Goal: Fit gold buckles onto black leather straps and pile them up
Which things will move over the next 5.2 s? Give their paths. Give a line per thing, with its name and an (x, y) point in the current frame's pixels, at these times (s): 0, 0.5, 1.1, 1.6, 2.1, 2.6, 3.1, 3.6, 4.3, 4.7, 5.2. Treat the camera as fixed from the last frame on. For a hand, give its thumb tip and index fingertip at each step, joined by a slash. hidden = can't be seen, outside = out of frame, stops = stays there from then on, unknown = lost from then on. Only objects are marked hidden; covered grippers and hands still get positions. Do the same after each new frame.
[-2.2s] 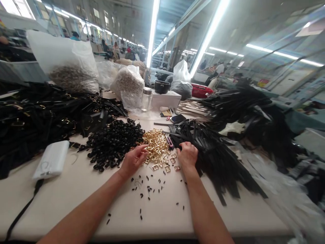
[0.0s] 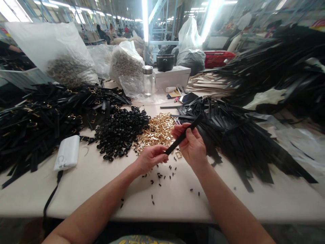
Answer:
black leather strap: (183, 135) (168, 145) (168, 149) (170, 149) (178, 141) (167, 146) (166, 148) (166, 149) (172, 151) stops
left hand: (169, 156)/(170, 151) (158, 145)/(158, 146) (158, 144)/(156, 149) (161, 147)/(164, 147) (157, 147)/(157, 154) (159, 143)/(158, 140) (159, 143)/(157, 138) (159, 145)/(158, 138) (160, 146)/(158, 137) (158, 146)/(158, 135) (149, 139)/(151, 135)
right hand: (188, 129)/(182, 125) (162, 147)/(160, 142) (161, 148)/(162, 148) (163, 147)/(164, 149) (171, 140)/(172, 142) (169, 143)/(171, 148) (167, 144)/(170, 150) (167, 144)/(170, 150) (160, 151)/(160, 146) (160, 149)/(160, 146) (162, 147)/(163, 148)

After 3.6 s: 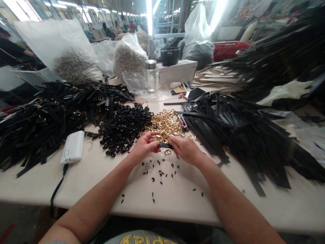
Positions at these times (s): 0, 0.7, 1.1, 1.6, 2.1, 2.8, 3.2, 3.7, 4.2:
black leather strap: (168, 146) (174, 149) (174, 147) (175, 147) (176, 146) (177, 144) (176, 144) (175, 146) (168, 145)
left hand: (161, 142)/(160, 135) (161, 142)/(161, 134) (159, 143)/(160, 132) (150, 136)/(153, 132) (138, 131)/(137, 131) (158, 138)/(156, 141) (160, 139)/(159, 137) (162, 142)/(160, 140) (163, 141)/(162, 139)
right hand: (170, 141)/(172, 147) (162, 148)/(162, 143) (161, 146)/(162, 143) (163, 144)/(165, 145) (164, 143)/(166, 143) (166, 141)/(168, 141) (165, 141)/(167, 143) (165, 144)/(165, 140) (169, 140)/(163, 136)

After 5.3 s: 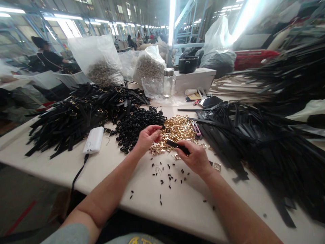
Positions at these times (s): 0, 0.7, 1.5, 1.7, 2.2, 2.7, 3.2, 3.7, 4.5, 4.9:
black leather strap: (186, 151) (191, 146) (191, 146) (191, 145) (179, 142) (180, 142) (180, 143) (180, 144) stops
left hand: (162, 132)/(162, 130) (156, 135)/(156, 132) (156, 134)/(157, 132) (156, 134)/(157, 133) (155, 135)/(157, 133) (156, 134)/(157, 133) (156, 134)/(157, 133) (156, 134)/(156, 133) (159, 131)/(158, 131) (158, 131)/(157, 131)
right hand: (176, 148)/(176, 145) (183, 143)/(183, 141) (183, 144)/(184, 141) (183, 143)/(184, 141) (171, 141)/(172, 139) (172, 141)/(172, 139) (172, 141)/(172, 139) stops

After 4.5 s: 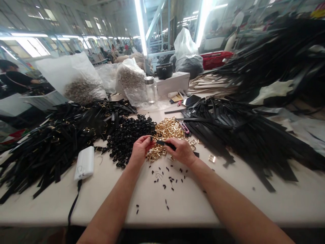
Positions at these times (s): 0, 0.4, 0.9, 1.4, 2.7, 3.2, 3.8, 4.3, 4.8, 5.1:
black leather strap: (173, 147) (173, 148) (173, 147) (173, 148) (174, 147) (177, 144) (178, 142) (177, 144) stops
gold buckle: hidden hidden hidden hidden hidden hidden hidden (162, 148) (157, 142) (159, 141)
small black keeper loop: (151, 138) (149, 139) (153, 141) (158, 144) (160, 145) hidden hidden hidden hidden hidden
left hand: (152, 138)/(151, 138) (150, 138)/(150, 138) (154, 140)/(153, 140) (159, 142)/(157, 143) (160, 144)/(159, 144) (151, 140)/(152, 140) (161, 152)/(161, 151) (162, 150)/(162, 152) (158, 140)/(155, 142) (158, 140)/(156, 142)

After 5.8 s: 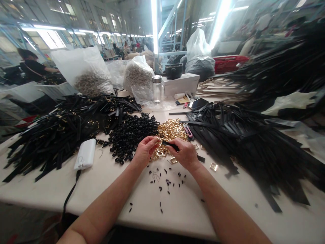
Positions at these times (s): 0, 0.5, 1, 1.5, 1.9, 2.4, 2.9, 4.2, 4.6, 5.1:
left hand: (158, 139)/(157, 141) (159, 142)/(157, 142) (164, 144)/(164, 142) (162, 147)/(160, 147) (161, 141)/(158, 144) (165, 145)/(163, 142) (162, 143)/(160, 141) (161, 142)/(158, 141) (161, 142)/(159, 142) (163, 145)/(159, 145)
right hand: (168, 146)/(169, 145) (165, 147)/(166, 147) (166, 147)/(165, 147) (164, 150)/(166, 149) (165, 147)/(165, 148) (165, 148)/(165, 147) (167, 149)/(166, 153) (167, 148)/(170, 153) (167, 148)/(169, 153) (164, 149)/(165, 152)

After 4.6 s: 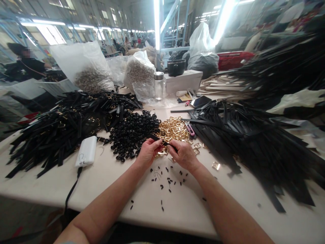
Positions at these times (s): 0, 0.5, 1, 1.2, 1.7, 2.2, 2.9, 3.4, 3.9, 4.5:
black leather strap: (173, 147) (173, 148) (172, 148) (173, 146) (168, 145) (165, 147) (166, 158) (166, 140) (171, 133) (175, 131)
gold buckle: (164, 142) (164, 143) (165, 144) (167, 142) hidden hidden hidden (169, 145) (166, 150) (169, 149)
small black keeper loop: hidden hidden hidden hidden hidden hidden hidden (167, 139) (170, 134) (174, 135)
left hand: (163, 140)/(160, 140) (165, 143)/(161, 143) (165, 146)/(163, 145) (165, 147)/(166, 142) (167, 145)/(168, 142) (166, 148)/(164, 146) (165, 156)/(165, 156) (165, 144)/(163, 146) (168, 145)/(165, 148) (171, 149)/(167, 153)
right hand: (168, 146)/(171, 151) (166, 147)/(167, 150) (166, 147)/(169, 152) (168, 144)/(172, 150) (167, 147)/(170, 152) (168, 146)/(172, 152) (172, 141)/(170, 141) (170, 145)/(174, 150) (165, 147)/(164, 143) (170, 140)/(167, 142)

